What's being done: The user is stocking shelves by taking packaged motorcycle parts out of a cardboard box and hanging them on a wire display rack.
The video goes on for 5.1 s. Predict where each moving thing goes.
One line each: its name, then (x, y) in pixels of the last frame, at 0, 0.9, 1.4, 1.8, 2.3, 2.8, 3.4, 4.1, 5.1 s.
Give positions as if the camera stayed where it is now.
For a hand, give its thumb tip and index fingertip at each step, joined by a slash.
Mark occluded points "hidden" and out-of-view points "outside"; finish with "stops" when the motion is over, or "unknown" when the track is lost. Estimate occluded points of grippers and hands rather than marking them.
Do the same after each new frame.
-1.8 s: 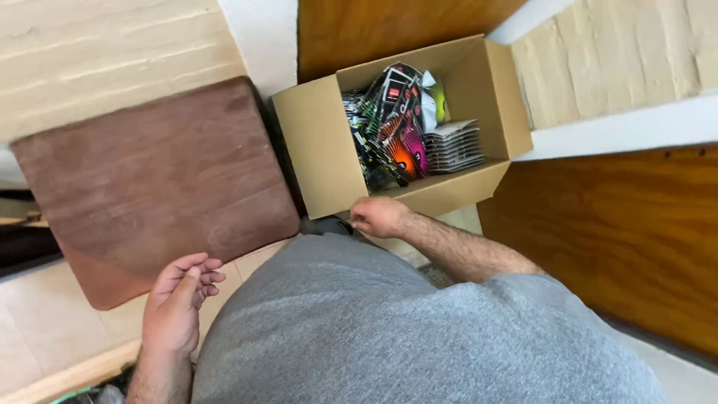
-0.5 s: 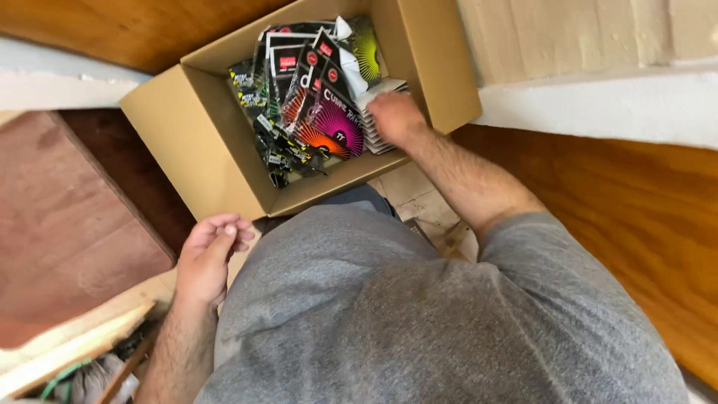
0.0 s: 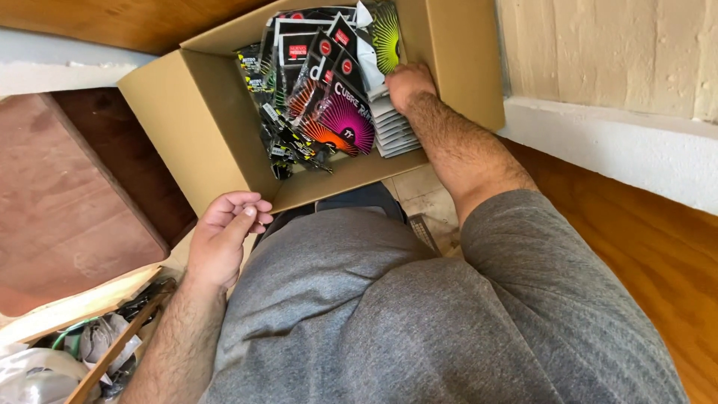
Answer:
TOWO clutch plate pack: (384, 90) (255, 181) (48, 236) outside (27, 160) stops
TOWO clutch plate pack: hidden hidden hidden hidden (342, 137) (376, 111) (380, 103) (380, 103) (280, 169)
left hand: (253, 208)/(258, 199) (234, 168)/(241, 166) (43, 252)/(48, 247) (5, 190)/(10, 187) (25, 191)/(41, 188) (282, 189)/(286, 179) (296, 168)/(299, 160) (298, 177)/(299, 166) (244, 185)/(239, 173)
right hand: (404, 100)/(394, 89) (271, 140)/(269, 133) (173, 232)/(159, 225) (204, 247)/(197, 237) (347, 192)/(352, 183) (401, 130)/(390, 116) (398, 120)/(387, 99) (385, 118)/(384, 106) (251, 165)/(259, 158)

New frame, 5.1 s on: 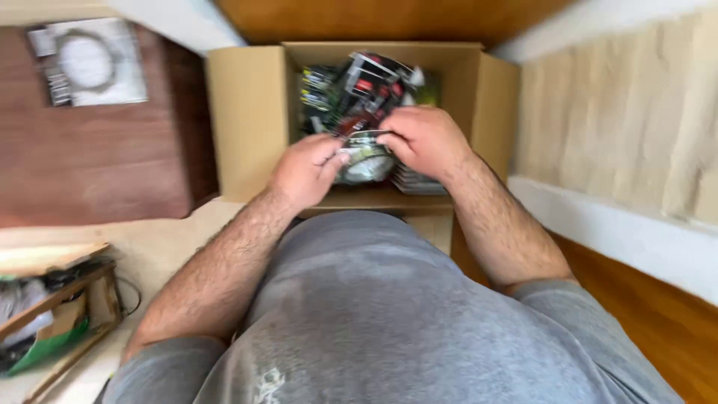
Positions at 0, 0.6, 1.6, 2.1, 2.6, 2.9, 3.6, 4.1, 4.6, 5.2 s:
TOWO clutch plate pack: (366, 158) (101, 84) (113, 84) (113, 84) (113, 84) (113, 84) hidden hidden hidden hidden
TOWO clutch plate pack: hidden hidden (412, 158) (405, 152) (335, 151) (195, 126) (106, 101) stops
TOWO clutch plate pack: hidden hidden hidden hidden hidden hidden hidden (400, 171) (388, 164) (235, 142)
left hand: (347, 156)/(346, 146) (74, 123)/(79, 122) (364, 191)/(370, 180) (382, 180)/(383, 164) (294, 153)/(299, 157) (142, 156)/(144, 152) (115, 138)/(110, 151) (357, 188)/(358, 181) (375, 180)/(376, 156) (178, 153)/(178, 149)
right hand: (377, 138)/(382, 136) (306, 201)/(300, 189) (422, 164)/(423, 162) (426, 144)/(426, 149) (382, 132)/(384, 109) (323, 189)/(316, 178) (395, 187)/(399, 185) (424, 185)/(409, 175) (414, 157)/(410, 159) (331, 160)/(325, 146)

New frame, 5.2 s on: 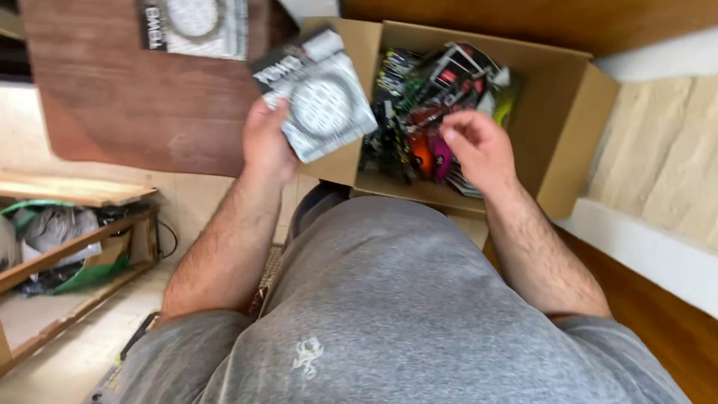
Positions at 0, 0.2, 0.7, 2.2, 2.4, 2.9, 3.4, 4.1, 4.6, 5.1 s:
TOWO clutch plate pack: (315, 97) (206, 30) (200, 10) (200, 10) (200, 10) (200, 10) (200, 10) hidden hidden hidden
TOWO clutch plate pack: hidden hidden hidden (494, 154) (493, 147) (480, 157) (258, 99) (208, 11) stops
left hand: (287, 94)/(287, 90) (170, 56)/(169, 44) (235, 80)/(224, 73) (426, 169)/(428, 156) (420, 165)/(422, 152) (440, 166)/(449, 130) (228, 117)/(231, 112) (198, 71)/(204, 80) (398, 150)/(395, 145) (435, 160)/(437, 149)
right hand: (446, 130)/(444, 114) (413, 158)/(410, 152) (471, 170)/(471, 167) (510, 154)/(506, 157) (513, 152)/(508, 156) (509, 150)/(512, 147) (432, 160)/(429, 139) (475, 182)/(477, 177) (508, 161)/(503, 164) (513, 162)/(512, 165)

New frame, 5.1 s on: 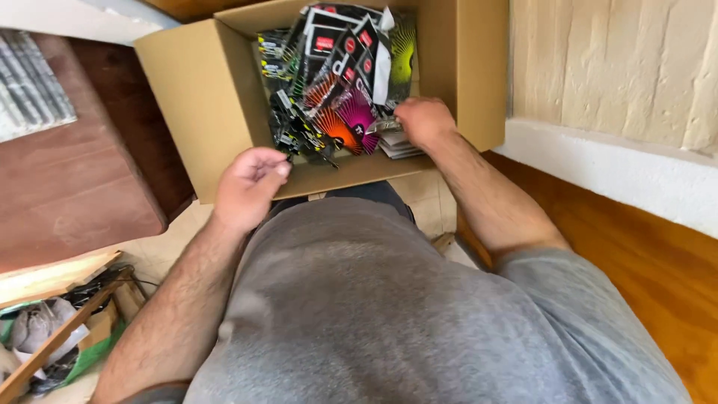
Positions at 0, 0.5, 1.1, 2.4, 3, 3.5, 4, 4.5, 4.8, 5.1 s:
TOWO clutch plate pack: (387, 121) (238, 192) (82, 167) (68, 167) (68, 167) (68, 167) hidden hidden hidden hidden
TOWO clutch plate pack: hidden hidden hidden (402, 130) (325, 146) (96, 204) (91, 175) (89, 182) stops
left hand: (284, 169)/(282, 156) (204, 202)/(205, 212) (66, 211)/(76, 209) (337, 187)/(338, 170) (302, 158)/(301, 141) (89, 230)/(85, 225) (109, 190)/(127, 201) (257, 180)/(253, 173) (331, 165)/(333, 157) (337, 173)/(338, 165)
right hand: (403, 122)/(405, 125) (210, 198)/(187, 170) (272, 204)/(263, 196) (410, 128)/(413, 131) (405, 127)/(409, 112) (320, 188)/(312, 179) (346, 157)/(349, 150) (423, 156)/(416, 148) (421, 142)/(418, 146) (420, 131)/(420, 135)

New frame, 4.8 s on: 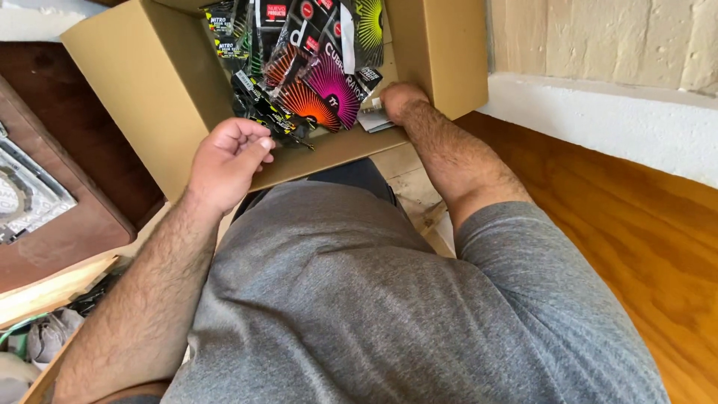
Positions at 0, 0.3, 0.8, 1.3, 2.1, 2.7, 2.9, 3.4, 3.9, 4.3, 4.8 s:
TOWO clutch plate pack: (376, 109) (371, 101) (294, 148) (99, 203) (13, 199) (13, 199) (13, 199) (13, 199) (13, 199) (13, 199) hidden
TOWO clutch plate pack: hidden hidden hidden (329, 144) (329, 144) (365, 91) (358, 94) (362, 91) (202, 179) (70, 239) outside
left hand: (267, 142)/(269, 132) (277, 151)/(278, 140) (262, 175)/(243, 133) (77, 244)/(76, 234) (66, 221)/(89, 218) (210, 189)/(211, 182) (231, 188)/(233, 187) (230, 169)/(229, 159) (190, 178)/(190, 165) (64, 266)/(57, 258) outside/(24, 243)
right hand: (389, 104)/(387, 108) (386, 91)/(388, 96) (303, 129)/(310, 127) (215, 169)/(186, 147) (328, 132)/(331, 120) (367, 107)/(363, 79) (373, 94)/(354, 58) (362, 86)/(375, 97) (196, 145)/(184, 138) (249, 200)/(229, 182) (263, 194)/(249, 176)

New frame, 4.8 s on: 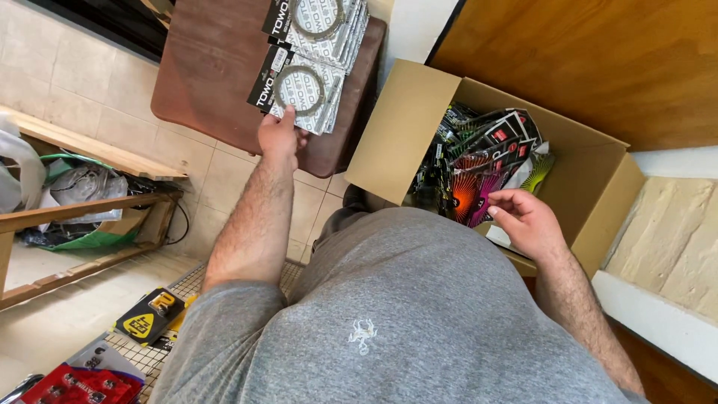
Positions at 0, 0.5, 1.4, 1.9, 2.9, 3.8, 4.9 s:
TOWO clutch plate pack: (500, 235) (500, 235) (529, 220) (563, 188) (521, 115) (473, 146) (429, 148)
small white paper slip: (498, 236) (498, 236) (463, 216) (440, 204) (495, 186) (571, 245) (574, 247)
left hand: (288, 105)/(289, 117) (336, 142)/(335, 148) (470, 191)/(472, 183) (530, 184)/(523, 182) (493, 131)/(486, 118) (470, 169)/(464, 137) (409, 164)/(401, 158)
right hand: (492, 212)/(492, 195) (528, 235)/(531, 228) (533, 229)/(529, 231) (611, 171)/(621, 159) (557, 214)/(561, 207) (627, 262)/(625, 259) (570, 259)/(583, 270)

